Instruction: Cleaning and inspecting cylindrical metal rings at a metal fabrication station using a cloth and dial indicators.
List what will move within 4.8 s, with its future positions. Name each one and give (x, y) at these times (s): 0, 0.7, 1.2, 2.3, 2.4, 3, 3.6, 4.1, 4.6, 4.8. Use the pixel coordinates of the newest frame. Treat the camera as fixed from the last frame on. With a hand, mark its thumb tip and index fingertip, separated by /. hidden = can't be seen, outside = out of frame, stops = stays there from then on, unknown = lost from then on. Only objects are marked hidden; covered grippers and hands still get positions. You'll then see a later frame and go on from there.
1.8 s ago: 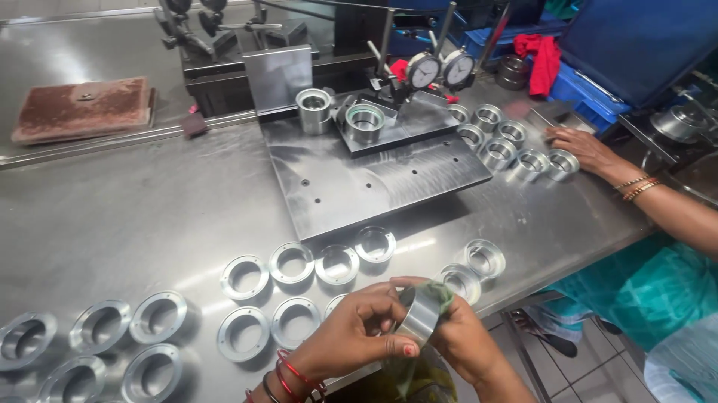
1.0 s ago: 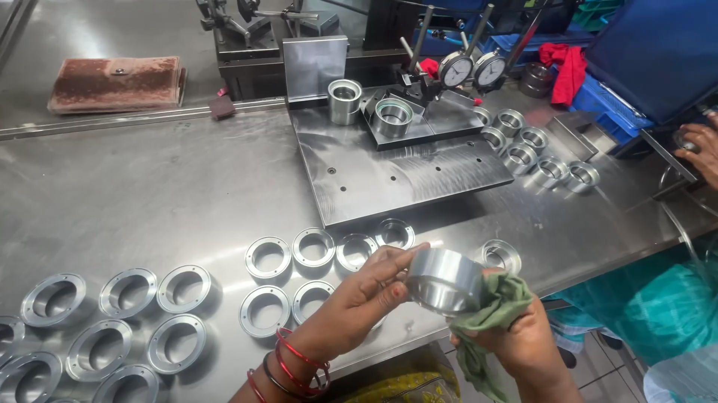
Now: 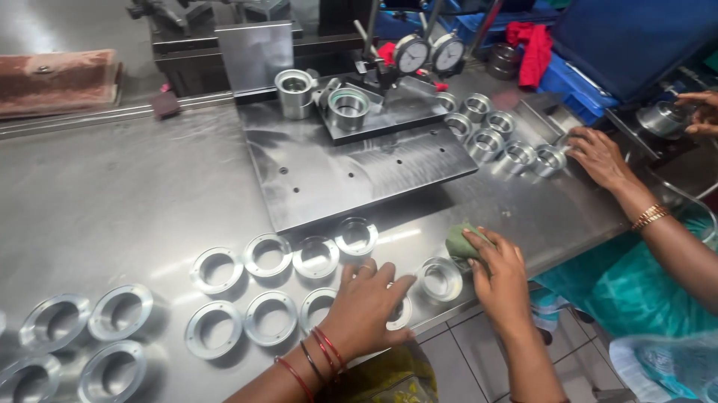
green cloth: (463, 242) (424, 277) (383, 268) (504, 295) (514, 278) (515, 277) (413, 290) (455, 326) (446, 323) (486, 314)
steel ring: (392, 309) (360, 278) stops
steel ring: (440, 280) (416, 302) (381, 304) (411, 286) (408, 271) (401, 232) stops
steel ring: (465, 253) (465, 253) (465, 253) (465, 253) (465, 253) (453, 254) (395, 308) (423, 284) (373, 292) (388, 297)
left hand: (411, 334)/(413, 279) (432, 327)/(424, 313) (400, 347)/(382, 327) (413, 278)/(441, 249) (455, 292)/(444, 247) (449, 267)/(450, 258) (417, 335)/(412, 318) (383, 294)/(402, 284) (335, 261)/(403, 245) (376, 297)/(423, 269)
right hand: (470, 265)/(464, 231) (442, 304)/(431, 273) (397, 312)/(375, 290) (504, 291)/(519, 267) (521, 284)/(539, 256) (518, 294)/(536, 251) (412, 307)/(399, 272) (444, 317)/(441, 274) (428, 328)/(429, 304) (465, 315)/(470, 292)

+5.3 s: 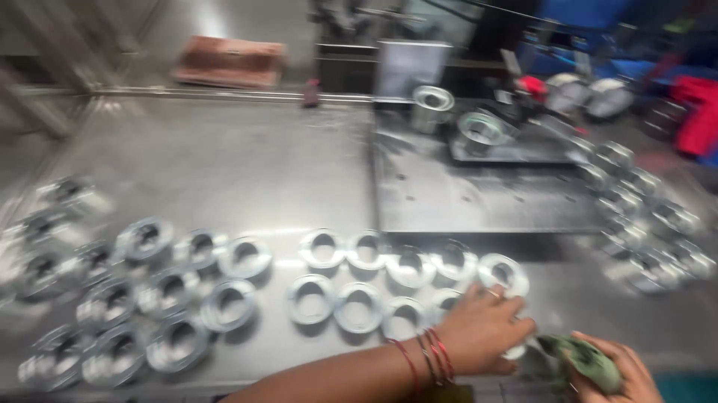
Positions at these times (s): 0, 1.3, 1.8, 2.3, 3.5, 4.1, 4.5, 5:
green cloth: (587, 362) (521, 274) (500, 283) (482, 296) (355, 283) (355, 282) (351, 285) (335, 279)
steel ring: (448, 306) (448, 306) (448, 306) (447, 305) (308, 294) (306, 294) (304, 295) (288, 293)
steel ring: (501, 274) (501, 274) (501, 274) (497, 268) (365, 257) (363, 257) (362, 258) (344, 253)
steel ring: (367, 251) (367, 251) (367, 251) (367, 251) (245, 198) (223, 155) (173, 131) (165, 119)
steel ring: (409, 266) (409, 266) (409, 266) (409, 266) (271, 228) (254, 175) (208, 147) (199, 137)
steel ring: (453, 261) (453, 261) (453, 261) (453, 261) (331, 249) (330, 250) (328, 251) (308, 248)
steel ring: (404, 320) (404, 320) (404, 320) (404, 320) (263, 287) (241, 212) (201, 182) (186, 164)
steel ring: (245, 257) (219, 197) (175, 145) (143, 136) stops
steel ring: (200, 250) (175, 196) (136, 159) (104, 154) stops
steel ring: (145, 240) (116, 210) (99, 189) (99, 190) (99, 190) (99, 190) (99, 190) hidden
steel ring: (229, 306) (208, 233) (182, 173) (157, 169) (157, 169) (157, 169) hidden hidden
steel ring: (177, 341) (169, 277) (179, 214) (164, 211) hidden hidden hidden hidden
left hand: (509, 365)/(525, 333) (193, 229)/(207, 195) (166, 176)/(168, 149) (347, 264)/(353, 235) (256, 281)/(261, 219) (238, 210)/(248, 169) (204, 180)/(207, 142) (175, 168)/(194, 135)
right hand: (572, 365)/(580, 337) (482, 282)/(493, 263) (466, 296)/(471, 264) (444, 319)/(459, 261) (297, 322)/(323, 257) (297, 326)/(324, 257) (295, 326)/(321, 261) (279, 329)/(299, 257)

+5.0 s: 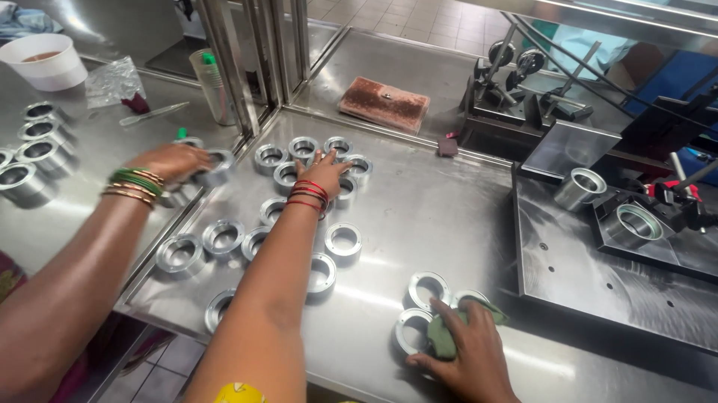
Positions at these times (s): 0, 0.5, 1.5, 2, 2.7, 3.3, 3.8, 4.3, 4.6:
green cloth: (451, 330) (375, 295) (503, 343) (503, 343) hidden hidden hidden hidden hidden
steel ring: (415, 331) (344, 306) hidden hidden hidden hidden hidden hidden hidden
steel ring: (471, 308) (393, 273) hidden hidden hidden hidden hidden hidden hidden
steel ring: (429, 291) (353, 266) hidden hidden hidden hidden hidden hidden hidden
left hand: (328, 189)/(348, 164) (321, 338)/(301, 268) (411, 331)/(422, 300) (459, 357)/(459, 339) (571, 324)/(589, 316) outside (603, 393)/(589, 385) outside (711, 330)/outside
right hand: (407, 364)/(431, 299) (339, 337)/(358, 271) outside outside outside outside outside outside outside

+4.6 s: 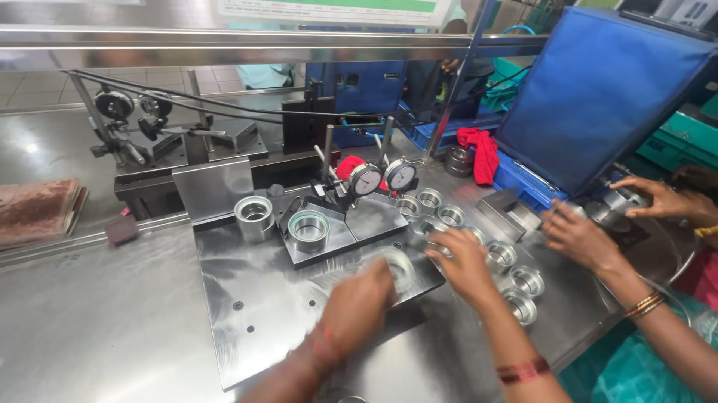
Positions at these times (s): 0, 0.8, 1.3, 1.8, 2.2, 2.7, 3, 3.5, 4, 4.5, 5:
steel ring: (392, 272) (373, 368) (373, 368) (373, 368) (373, 368) (373, 368) (373, 368) hidden hidden hidden hidden
steel ring: (430, 240) (373, 209) (371, 351) hidden hidden hidden hidden hidden hidden hidden hidden
steel ring: hidden (456, 265) (383, 220) (371, 203) (375, 204) (431, 381) (408, 394) hidden hidden hidden hidden
steel ring: hidden hidden hidden hidden (433, 233) (375, 209) (370, 206) (370, 206) (398, 304) hidden hidden
steel ring: hidden hidden hidden hidden hidden (474, 278) (474, 278) (470, 277) (396, 228) (370, 206) (382, 245)
left hand: (383, 295)/(391, 288) (388, 244)/(387, 214) (357, 378)/(357, 365) (352, 371)/(343, 354) (387, 247)/(383, 205) (402, 399)/(408, 390) outside/(391, 397) (384, 279)/(377, 254) (386, 326)/(387, 310) (396, 337)/(381, 328) (377, 271)/(378, 263)
right hand: (428, 254)/(432, 240) (452, 280)/(451, 266) (384, 240)/(386, 229) (428, 234)/(414, 223) (434, 247)/(439, 237) (380, 229)/(377, 217) (410, 231)/(402, 211) (459, 297)/(464, 283) (402, 246)/(401, 234) (458, 261)/(464, 240) (463, 287)/(469, 276)

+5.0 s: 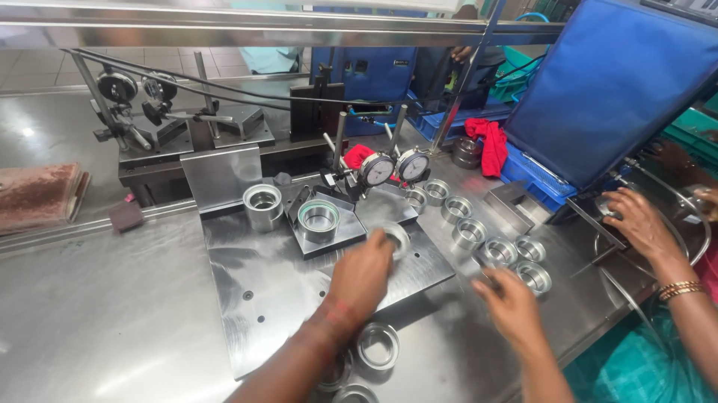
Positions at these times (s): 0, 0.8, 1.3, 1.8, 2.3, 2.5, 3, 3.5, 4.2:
steel ring: (392, 241) (398, 392) (398, 392) (398, 392) (398, 392) (398, 392) (398, 392) (398, 392) hidden
steel ring: (480, 275) (380, 200) (411, 272) (423, 341) (407, 335) stops
steel ring: hidden hidden (461, 252) (377, 202) (381, 210) (384, 259) outside outside outside
steel ring: hidden hidden hidden hidden (489, 273) (447, 232) (375, 208) (457, 385) outside
left hand: (387, 267)/(389, 259) (414, 292)/(408, 275) (408, 299)/(406, 290) (432, 358)/(419, 353) (376, 236)/(381, 225) (381, 288)/(381, 279) outside outside outside
right hand: (472, 284)/(478, 273) (505, 281)/(521, 266) (453, 260)/(460, 247) (407, 215)/(406, 199) (485, 285)/(492, 274) (436, 251)/(442, 239) (378, 232)/(379, 218) outside/(461, 391) outside/(375, 385)

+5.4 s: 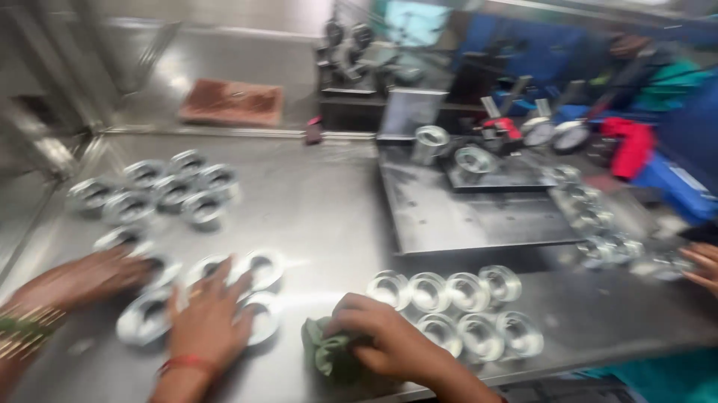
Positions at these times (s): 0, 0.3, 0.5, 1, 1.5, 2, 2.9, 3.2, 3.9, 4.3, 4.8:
green cloth: (333, 350) (446, 334) (438, 320) (427, 308) (348, 331) (377, 328) (442, 326) (450, 330) (431, 306) (440, 309) (421, 346)
steel ring: (353, 320) (353, 320) (353, 320) (353, 312) (367, 343) (383, 338) (391, 315) (398, 315) (308, 302) (264, 283) (264, 283)
steel ring: (388, 291) (388, 291) (388, 291) (388, 291) (388, 291) (388, 291) (388, 291) (388, 291) (388, 291) (369, 287) (409, 335)
left hand: (249, 312)/(247, 274) (210, 317)/(198, 285) (191, 302)/(189, 269) (348, 348)/(351, 328) (384, 355)/(382, 339) (414, 363)/(411, 337) (352, 286)/(393, 264) (393, 300)/(413, 274) (333, 308)/(322, 280) (374, 311)/(372, 298) (418, 376)/(407, 358)
right hand: (362, 346)/(334, 333) (463, 327)/(445, 306) (441, 338)/(436, 295) (444, 339)/(434, 295) (390, 349)/(376, 323) (398, 338)/(381, 321) (442, 343)/(440, 319) (457, 318)/(440, 305) (442, 324)/(432, 280) (461, 329)/(434, 294) (410, 337)/(388, 304)

